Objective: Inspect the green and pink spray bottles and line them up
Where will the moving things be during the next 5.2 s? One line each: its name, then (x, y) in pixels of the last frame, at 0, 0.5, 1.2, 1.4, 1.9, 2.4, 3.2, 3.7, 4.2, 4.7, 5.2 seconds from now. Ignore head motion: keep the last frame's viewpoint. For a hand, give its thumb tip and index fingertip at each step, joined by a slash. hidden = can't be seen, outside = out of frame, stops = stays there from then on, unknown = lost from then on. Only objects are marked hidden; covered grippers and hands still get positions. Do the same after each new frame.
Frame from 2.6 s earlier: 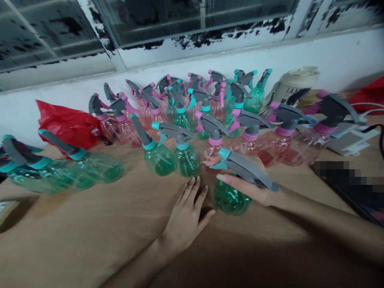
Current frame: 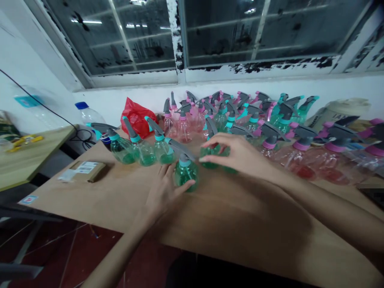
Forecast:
green spray bottle: (186, 170) (188, 151) (186, 144) stops
green spray bottle: (211, 149) (209, 149) (209, 150) (208, 155) (207, 151) (207, 153) (247, 190) (286, 194) (283, 185) (280, 182) (279, 182)
left hand: (191, 180)/(180, 163) (191, 157)/(179, 147) (190, 162)/(180, 149) (188, 175)/(179, 163) (187, 182)/(180, 171) (190, 183)/(183, 172) (259, 213)/(244, 180) (282, 219)/(267, 180) (241, 191)/(240, 180) stops
right hand: (203, 160)/(202, 150) (201, 125)/(211, 118) (206, 127)/(208, 114) (204, 131)/(205, 114) (204, 127)/(205, 114) (205, 128)/(204, 115) (271, 200)/(263, 161) (291, 172)/(287, 164) (285, 163)/(290, 166) (280, 163)/(272, 153) (279, 164)/(269, 150)

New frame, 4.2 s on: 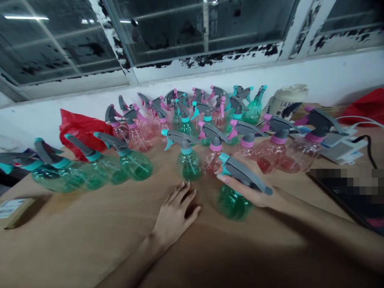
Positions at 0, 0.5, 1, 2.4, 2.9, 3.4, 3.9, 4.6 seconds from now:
green spray bottle: (236, 193) (231, 187) stops
right hand: (221, 177)/(227, 179) (218, 177)/(211, 165) (217, 178)/(207, 163) (221, 180)/(212, 168) (221, 179)/(210, 169) (218, 180)/(213, 171) (219, 179)/(217, 175) (218, 180)/(209, 162)

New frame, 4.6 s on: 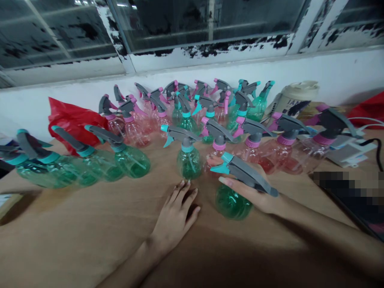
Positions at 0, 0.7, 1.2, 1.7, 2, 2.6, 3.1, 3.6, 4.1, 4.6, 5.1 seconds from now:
green spray bottle: (236, 193) (236, 193) (236, 193) (237, 194) (237, 194) (237, 193) (237, 194) (237, 194) (215, 203) (156, 226) (137, 214)
left hand: (196, 207)/(197, 191) (196, 206)/(197, 192) (197, 207)/(197, 191) (196, 207)/(197, 191) (197, 207)/(197, 191) (197, 207)/(198, 191) (197, 207)/(197, 192) (197, 207)/(197, 191) (198, 223)/(195, 195) (171, 235)/(153, 205) (150, 220)/(137, 193)
right hand: (222, 182)/(212, 163) (223, 182)/(219, 175) (222, 182)/(217, 171) (222, 183)/(214, 166) (222, 181)/(212, 164) (223, 179)/(220, 176) (221, 183)/(217, 165) (222, 183)/(217, 166) (196, 194)/(197, 175) (115, 230)/(123, 199) (128, 235)/(129, 179)

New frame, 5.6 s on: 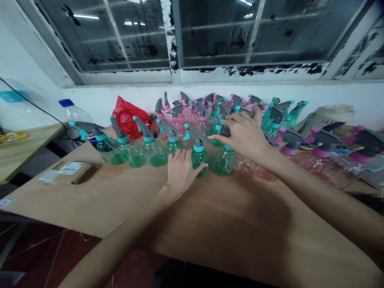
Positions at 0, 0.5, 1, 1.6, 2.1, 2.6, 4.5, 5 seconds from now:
green spray bottle: (199, 157) (199, 150) stops
green spray bottle: (225, 156) (223, 156) (226, 168) (243, 196) (267, 195) (274, 198) hidden (271, 188)
left hand: (208, 164)/(192, 151) (208, 157)/(192, 147) (200, 172)/(190, 154) (252, 228)/(235, 185) (280, 232)/(263, 187) (263, 226)/(258, 184) (238, 192)/(234, 176) (236, 192)/(230, 175)
right hand: (212, 136)/(222, 127) (211, 135)/(223, 136) (214, 146)/(229, 149) (238, 179)/(249, 180) (285, 204)/(272, 169) (279, 184)/(266, 167) unknown

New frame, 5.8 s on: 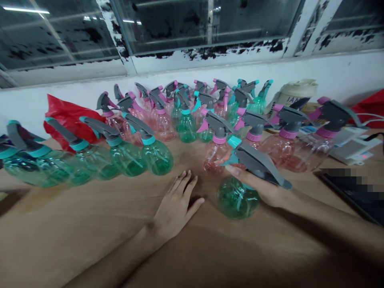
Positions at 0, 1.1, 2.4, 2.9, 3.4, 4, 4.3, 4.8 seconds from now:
right hand: (228, 169)/(222, 164) (227, 170)/(227, 167) (226, 172)/(221, 153) (226, 171)/(219, 160) (228, 169)/(226, 169) (227, 169)/(224, 166) (227, 170)/(224, 166) (228, 171)/(224, 169)

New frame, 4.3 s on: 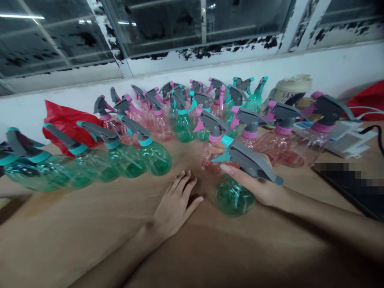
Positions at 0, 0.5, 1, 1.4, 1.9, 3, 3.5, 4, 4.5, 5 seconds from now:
green spray bottle: (238, 186) (238, 187) (237, 187) (240, 191) (237, 188) (188, 173) (182, 153) (181, 149) stops
pink spray bottle: (212, 150) (212, 150) (212, 150) (212, 150) (212, 150) (212, 150) (212, 150) (212, 150) (211, 149) (214, 159)
left hand: (201, 198)/(198, 180) (202, 198)/(198, 181) (202, 198)/(197, 180) (201, 198)/(198, 179) (212, 224)/(207, 180) (193, 190)/(169, 161) (186, 193)/(189, 182) (194, 196)/(194, 185) (216, 162)/(194, 144) (225, 172)/(197, 156)
right hand: (222, 169)/(219, 165) (223, 169)/(219, 167) (222, 169)/(220, 166) (221, 173)/(218, 171) (229, 182)/(212, 154) (183, 180)/(191, 162) (177, 155)/(188, 146) (175, 153)/(185, 137) (251, 212)/(247, 198) (283, 200)/(269, 184)

